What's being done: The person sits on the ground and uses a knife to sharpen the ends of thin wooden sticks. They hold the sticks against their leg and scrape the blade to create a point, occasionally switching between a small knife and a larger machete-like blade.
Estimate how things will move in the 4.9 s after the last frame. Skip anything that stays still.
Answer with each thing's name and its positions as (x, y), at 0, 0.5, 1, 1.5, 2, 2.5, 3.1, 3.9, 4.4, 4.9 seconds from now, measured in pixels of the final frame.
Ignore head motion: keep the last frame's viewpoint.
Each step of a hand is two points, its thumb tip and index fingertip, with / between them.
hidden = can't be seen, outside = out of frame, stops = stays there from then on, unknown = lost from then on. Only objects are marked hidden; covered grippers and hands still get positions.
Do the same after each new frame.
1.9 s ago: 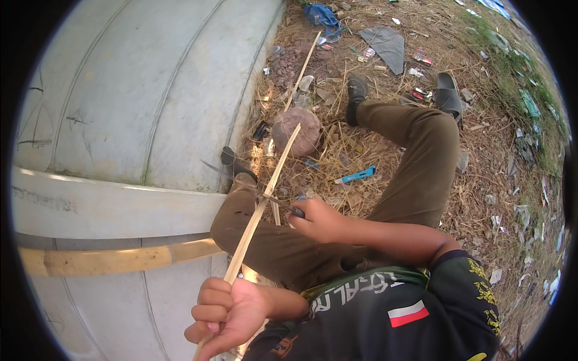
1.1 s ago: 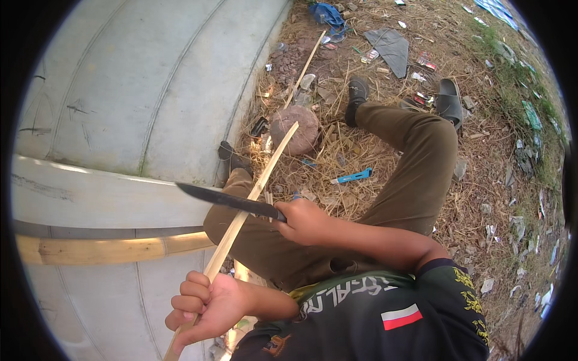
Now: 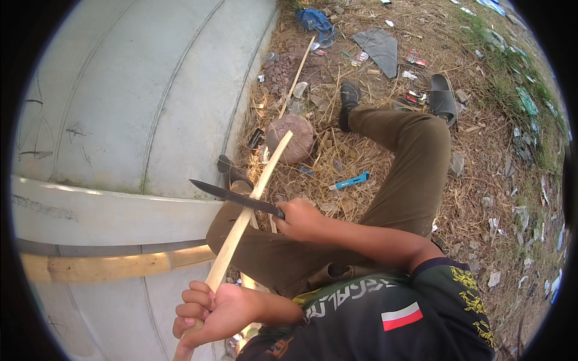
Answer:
flat pale bamboo strip: (235, 235) (230, 233) (220, 245) (211, 247) (220, 241) (214, 268) (199, 271) (189, 271) (187, 268) (185, 268)
large black knife: (240, 199) (241, 194) (240, 201) (253, 208) (250, 209) (259, 207) (263, 185) (252, 167) (257, 185) (251, 181)
left hand: (176, 353)/(193, 322) (173, 347)/(189, 318) (168, 341)/(185, 314) (171, 332)/(185, 309) (179, 340)/(192, 316) (200, 355)/(215, 321) (201, 345)/(215, 306) (187, 334)/(199, 296) (178, 326)/(194, 288) (176, 327)/(191, 288)
right hand: (275, 223)/(281, 216) (268, 236)/(276, 235) (268, 218)/(275, 214) (264, 223)/(276, 227) (265, 216)/(283, 224) (300, 226)/(309, 234) (292, 217)/(310, 229) (297, 195)/(310, 214) (296, 212)/(315, 217) (282, 196)/(302, 213)

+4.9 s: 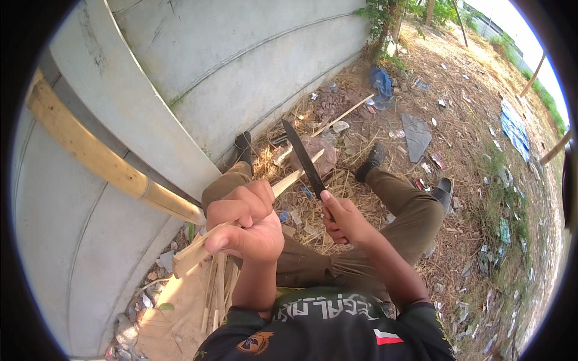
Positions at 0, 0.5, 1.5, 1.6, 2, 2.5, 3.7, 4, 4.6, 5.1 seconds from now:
flat pale bamboo strip: (279, 188) (281, 165) (286, 175) (285, 178) (281, 182) (302, 181) (269, 175) (283, 172) (300, 157) (310, 163)
large black knife: (307, 164) (306, 147) (326, 179) (316, 187) (321, 177) (319, 165) (302, 158) (426, 183) (308, 154) (298, 138)
left hand: (205, 253)/(249, 215) (205, 211)/(255, 184) (168, 262)/(215, 232) (166, 265)/(212, 238) (175, 281)/(218, 242) (223, 281)/(267, 233) (176, 237)/(235, 207) (188, 240)/(247, 207) (211, 208)/(268, 184) (216, 236)/(274, 195)
right hand: (327, 191)/(329, 214) (321, 182)/(321, 199) (327, 185)/(328, 201) (321, 193)/(326, 209) (325, 192)/(325, 210) (352, 208)/(340, 219) (309, 196)/(311, 204) (378, 193)/(367, 193) (310, 184)/(318, 197) (315, 167)/(316, 186)

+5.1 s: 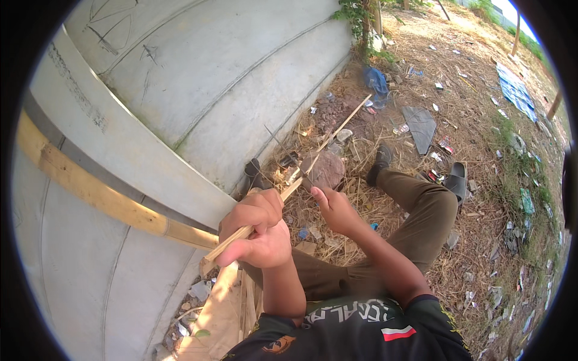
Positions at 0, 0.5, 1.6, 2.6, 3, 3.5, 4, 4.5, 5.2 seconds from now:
flat pale bamboo strip: (286, 193) (269, 213) (263, 216) (255, 215) (253, 219) (246, 224) (235, 229) (220, 201) (225, 219)
large black knife: (293, 162) (288, 168) (296, 177) (243, 213) (311, 178) (302, 183) (267, 199) (293, 162) (268, 184)
left hand: (212, 267)/(263, 225) (184, 294)/(231, 254) (171, 305)/(211, 271) (152, 296)/(187, 273) (154, 299)/(191, 276) (131, 312)/(164, 293) (100, 336)/(124, 321) (78, 322)/(92, 315) (122, 307)/(150, 286)
right hand: (312, 187)/(319, 204) (307, 199)/(312, 221) (308, 197)/(318, 223) (288, 212)/(303, 217) (318, 185)/(325, 206) (314, 196)/(327, 210) (295, 214)/(308, 212) (308, 181)/(316, 206) (288, 206)/(301, 224)

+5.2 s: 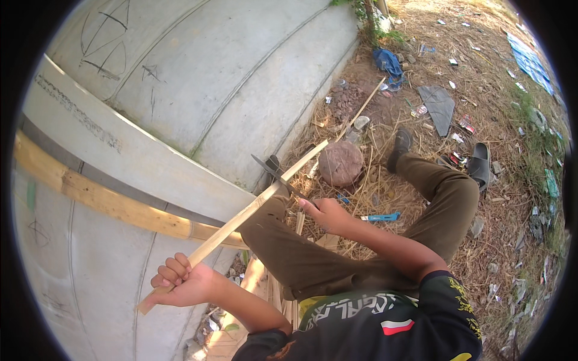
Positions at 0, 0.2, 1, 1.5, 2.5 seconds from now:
flat pale bamboo strip: (238, 220) (244, 220) (251, 220) (264, 216) (284, 230)
large black knife: (282, 180) (263, 199) (278, 188) (253, 210) (283, 188)
left hand: (144, 304)/(169, 284) (151, 298)/(179, 281) (171, 305)/(203, 276) (174, 305)/(204, 279) (210, 337)/(243, 298)
right hand: (302, 201)/(318, 218) (292, 221)/(309, 225) (298, 211)/(313, 225) (296, 218)/(310, 224) (310, 217)/(324, 236)

